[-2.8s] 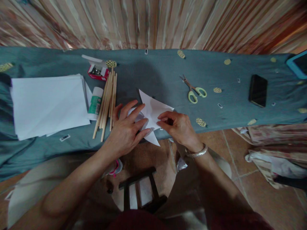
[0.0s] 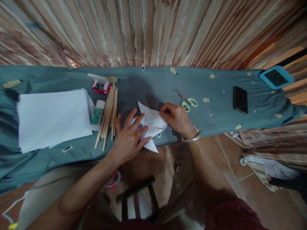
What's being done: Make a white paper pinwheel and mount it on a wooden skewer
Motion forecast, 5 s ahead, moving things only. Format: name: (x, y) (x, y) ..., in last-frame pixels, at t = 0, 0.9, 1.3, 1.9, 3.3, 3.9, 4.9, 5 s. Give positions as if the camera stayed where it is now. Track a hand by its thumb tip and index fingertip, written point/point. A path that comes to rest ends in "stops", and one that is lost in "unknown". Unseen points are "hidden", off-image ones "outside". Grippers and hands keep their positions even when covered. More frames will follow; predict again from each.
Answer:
right hand: (162, 113)/(160, 114) (159, 116)/(158, 109) (158, 117)/(159, 114) (157, 118)/(156, 119) (149, 127)/(148, 128) (149, 129)/(146, 129) stops

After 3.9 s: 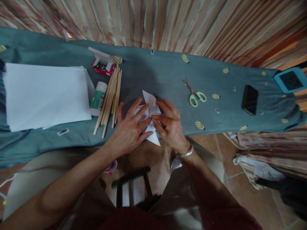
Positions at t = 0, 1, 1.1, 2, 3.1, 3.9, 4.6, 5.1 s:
left hand: (152, 132)/(152, 120) (149, 130)/(151, 122) (149, 130)/(150, 123) (149, 130)/(149, 123) (154, 130)/(151, 123) (155, 129)/(150, 124) (152, 125)/(149, 122) (150, 115)/(148, 120)
right hand: (154, 120)/(149, 119) (155, 120)/(151, 119) (155, 121)/(151, 118) (153, 121)/(150, 122) (153, 122)/(148, 118) (157, 110)/(161, 105) (150, 109)/(153, 105) (153, 112)/(155, 109)

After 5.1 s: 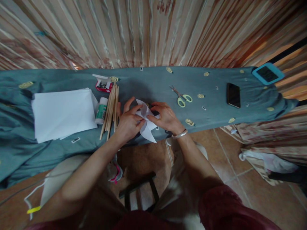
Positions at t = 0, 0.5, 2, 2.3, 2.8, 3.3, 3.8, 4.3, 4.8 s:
white paper pinwheel: (146, 119) (146, 119) (145, 121) (146, 122) (146, 122) (144, 122) (146, 123) (145, 115) (144, 109)
left hand: (145, 119)/(144, 123) (144, 119)/(144, 121) (146, 119)/(138, 94) (148, 119)/(139, 93) (147, 120)/(139, 93) (145, 121)/(138, 91) (148, 122)/(136, 89) (141, 113)/(114, 78) (145, 111)/(145, 110)
right hand: (147, 116)/(148, 114) (147, 116)/(149, 114) (147, 119)/(143, 111) (147, 121)/(141, 110) (146, 123)/(143, 114) (145, 123)/(140, 115) (145, 123)/(141, 117) (145, 115)/(145, 107) (145, 109)/(147, 102)

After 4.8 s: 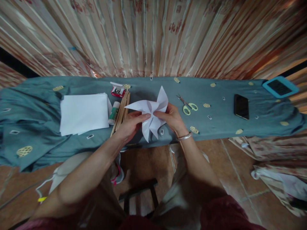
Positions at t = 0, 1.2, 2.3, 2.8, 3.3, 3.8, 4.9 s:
white paper pinwheel: (152, 114) (143, 108) (148, 111) (150, 113) (143, 108) (139, 108) (64, 95)
left hand: (153, 115)/(152, 114) (144, 107)/(141, 106) (150, 112)/(148, 111) (151, 114)/(150, 111) (143, 108)/(141, 106) (138, 109)/(136, 108) (63, 93)/(62, 95)
right hand: (153, 113)/(155, 107) (153, 125)/(149, 122) (150, 114)/(153, 119) (151, 115)/(153, 119) (171, 104)/(169, 104) (167, 99)/(162, 102) (119, 98)/(116, 99)

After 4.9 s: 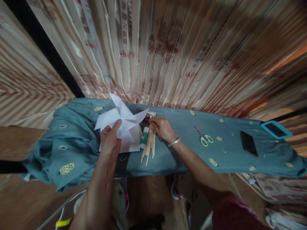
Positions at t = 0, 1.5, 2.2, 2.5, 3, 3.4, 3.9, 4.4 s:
white paper pinwheel: (123, 121) (124, 121) (153, 123) (157, 124) (165, 127) (172, 131) (173, 135) (173, 135)
small metal thumbtack: hidden hidden (168, 134) (172, 142) (175, 140) (178, 139) (173, 137) (174, 137)
left hand: (124, 120)/(120, 120) (125, 119)/(121, 119) (152, 123)/(149, 124) (159, 124)/(155, 125) (166, 128)/(163, 128) (170, 133)/(168, 135) (173, 136)/(172, 137) (174, 137)/(173, 137)
right hand: (152, 124)/(148, 123) (148, 118)/(146, 118) (170, 135)/(169, 131) (173, 144)/(170, 143) (176, 147)/(172, 149) (179, 140)/(178, 140) (175, 139)/(174, 138) (175, 139)/(175, 139)

